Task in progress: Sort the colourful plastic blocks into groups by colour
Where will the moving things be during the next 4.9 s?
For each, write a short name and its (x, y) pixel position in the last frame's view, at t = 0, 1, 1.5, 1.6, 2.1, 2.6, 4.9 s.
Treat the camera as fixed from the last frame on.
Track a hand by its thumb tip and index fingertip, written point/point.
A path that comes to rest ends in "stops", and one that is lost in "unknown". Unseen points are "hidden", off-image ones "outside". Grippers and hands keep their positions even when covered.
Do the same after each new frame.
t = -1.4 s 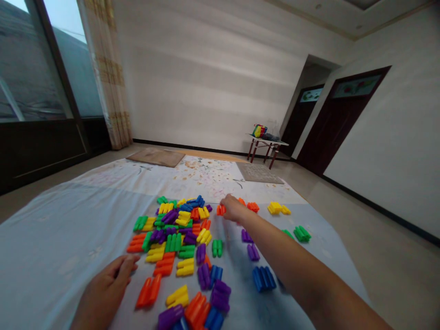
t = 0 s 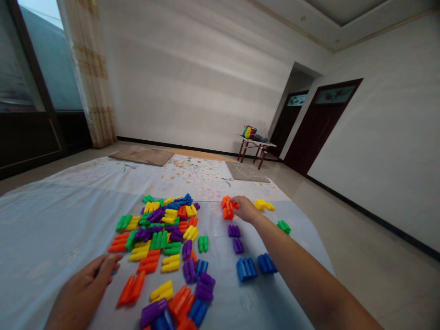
yellow block: (140, 251) (140, 251) (140, 251) (140, 251) (140, 251) (143, 261) (261, 201)
orange block: (149, 262) (149, 262) (149, 262) (154, 271) (161, 270) (153, 279) (166, 261)
left hand: (116, 256)/(120, 258) (116, 257)/(123, 259) (115, 260)/(123, 260) (115, 260)/(123, 261) (115, 261)/(123, 261) (142, 264)/(145, 268) unknown
right hand: (236, 210)/(229, 202) (178, 269)/(170, 260) (154, 281)/(144, 267) (160, 279)/(149, 269) (150, 290)/(154, 272) (148, 303)/(149, 273) (262, 196)/(266, 193)

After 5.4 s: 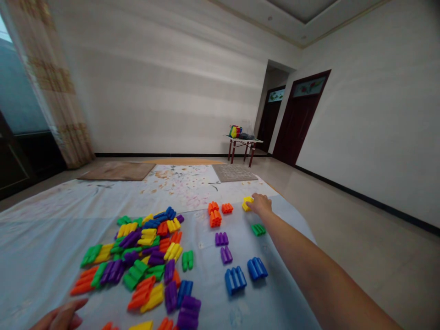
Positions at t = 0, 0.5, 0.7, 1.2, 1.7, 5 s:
orange block: (142, 293) (142, 293) (142, 293) (142, 293) (160, 293) (226, 205)
right hand: (248, 202)/(253, 198) (242, 199)/(245, 195) (211, 229)/(209, 221) (147, 302)/(143, 295) (160, 295)/(164, 282) (224, 211)/(221, 200)

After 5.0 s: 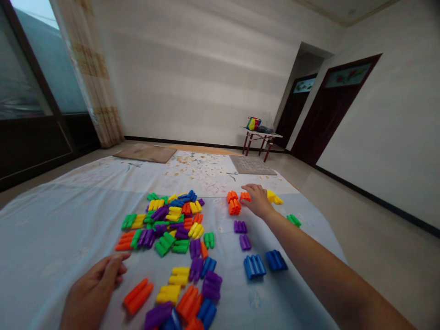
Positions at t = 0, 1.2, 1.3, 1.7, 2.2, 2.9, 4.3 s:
heap of mixed-colour blocks: (172, 227) (172, 227) (171, 229) (172, 239) (165, 267) (177, 263) (167, 252)
blue block: hidden hidden hidden hidden (162, 269) (161, 271) (182, 270)
left hand: (124, 255)/(128, 257) (122, 260)/(131, 260) (120, 260)/(131, 260) (117, 260)/(129, 260) (117, 259)/(127, 258) (157, 263)/(154, 251) (117, 264)/(123, 257)
right hand: (243, 200)/(241, 189) (180, 226)/(181, 214) (172, 214)/(178, 203) (159, 231)/(168, 217) outside/(163, 276) (209, 287)/(201, 277) (179, 289)/(180, 261)

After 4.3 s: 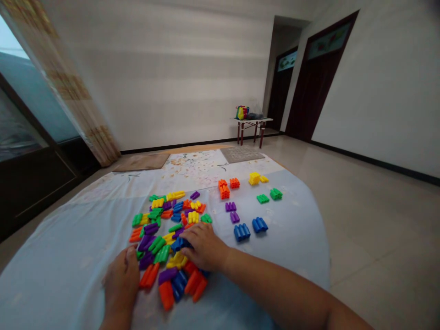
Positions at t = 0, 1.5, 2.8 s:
blue block: (180, 244) (256, 221) (259, 221)
yellow block: (178, 260) (178, 260) (174, 269)
right hand: (179, 256)/(178, 239) (262, 234)/(246, 214) (178, 281)/(177, 259)

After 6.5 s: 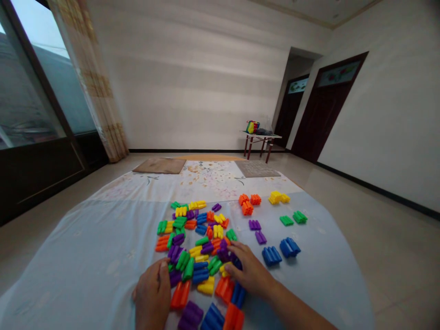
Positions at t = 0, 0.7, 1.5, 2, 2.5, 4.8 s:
purple block: (223, 249) (223, 249) (223, 249) (223, 249) (227, 251) (265, 235)
right hand: (227, 267)/(225, 245) (240, 255)/(233, 250) (239, 255)/(233, 252) (237, 253)/(231, 244) (233, 257)/(222, 248) (265, 230)/(263, 225)

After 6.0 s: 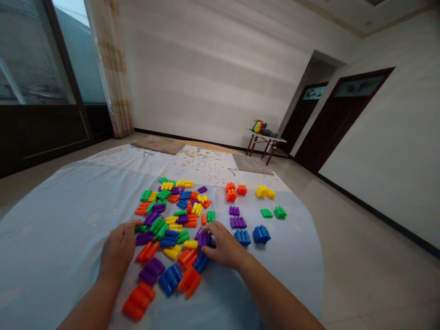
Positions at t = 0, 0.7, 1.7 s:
purple block: (203, 239) (236, 219) (236, 220)
right hand: (205, 250)/(201, 234) (239, 224)/(233, 213) (216, 256)/(209, 250)

